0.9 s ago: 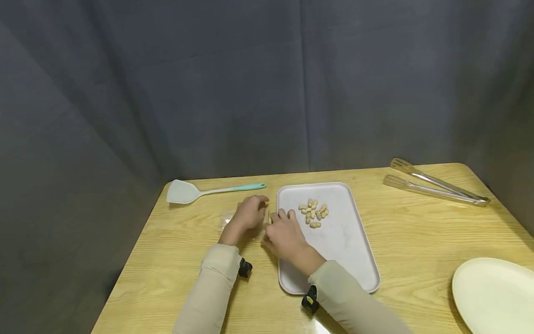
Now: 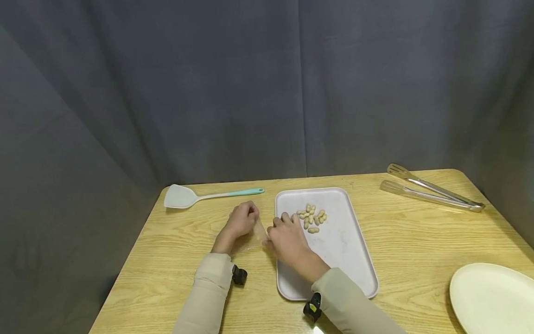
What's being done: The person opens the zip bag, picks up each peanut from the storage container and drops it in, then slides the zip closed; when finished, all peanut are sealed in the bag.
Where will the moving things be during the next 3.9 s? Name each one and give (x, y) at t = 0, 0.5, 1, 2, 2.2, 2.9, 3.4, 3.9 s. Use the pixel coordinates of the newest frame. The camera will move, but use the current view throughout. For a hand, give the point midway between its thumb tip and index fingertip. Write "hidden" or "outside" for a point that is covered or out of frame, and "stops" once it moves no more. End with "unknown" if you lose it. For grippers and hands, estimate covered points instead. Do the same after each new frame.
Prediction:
clear zip bag: (249, 232) (256, 219) (260, 220) (264, 218) stops
left hand: (260, 210) (258, 186) (259, 194) (266, 206) (266, 210) (255, 207) (272, 207) (270, 210)
right hand: (270, 238) (275, 218) (276, 215) (269, 210) (270, 210) (276, 208) (280, 206) (290, 205)

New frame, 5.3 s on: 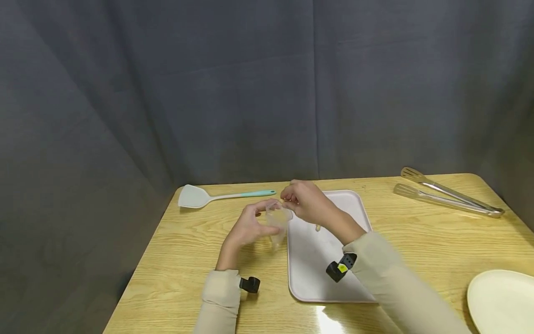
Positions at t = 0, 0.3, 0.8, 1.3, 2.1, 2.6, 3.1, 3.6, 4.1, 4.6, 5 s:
peanut in shell: (335, 220) (335, 220) (335, 220) (335, 220) (334, 220) (313, 204) (278, 204) hidden hidden hidden hidden
right hand: (283, 201) (277, 205) (278, 207) (315, 202) (332, 217) (313, 205) (277, 204) (275, 207) (296, 199) (329, 213) (333, 213)

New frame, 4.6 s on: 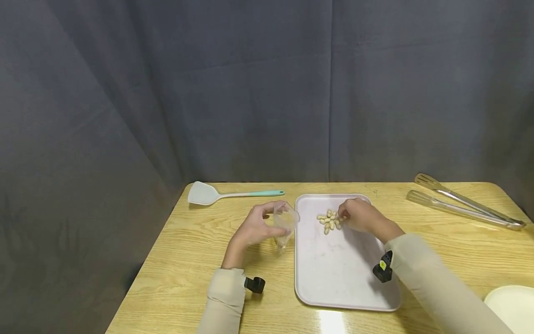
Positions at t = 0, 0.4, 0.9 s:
peanut in shell: (341, 218) (341, 219) (299, 204)
right hand: (339, 217) (342, 216) (304, 205)

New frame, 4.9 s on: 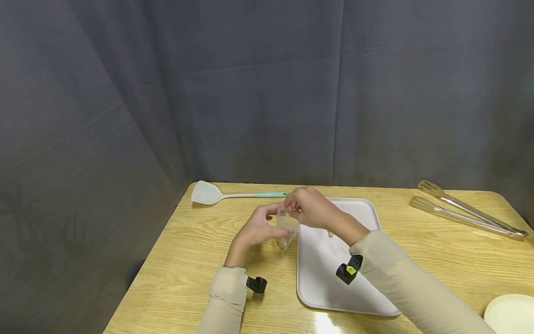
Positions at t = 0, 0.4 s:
right hand: (288, 208) (311, 202)

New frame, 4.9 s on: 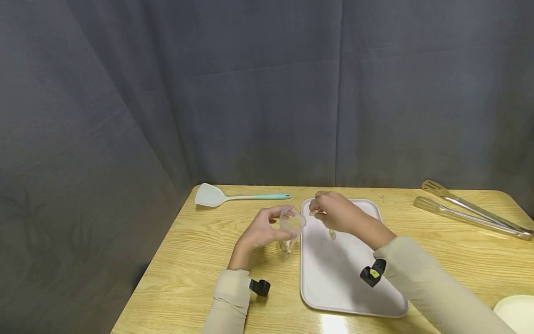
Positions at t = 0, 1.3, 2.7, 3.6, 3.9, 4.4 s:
peanut in shell: (333, 234) (333, 234) (308, 208) hidden hidden hidden
right hand: (314, 214) (303, 210) (308, 210) (287, 210) (300, 207) (332, 219)

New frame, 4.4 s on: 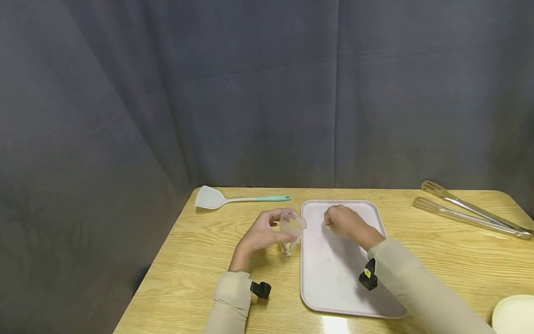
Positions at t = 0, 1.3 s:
peanut in shell: (329, 225) (291, 214)
right hand: (331, 220) (293, 213)

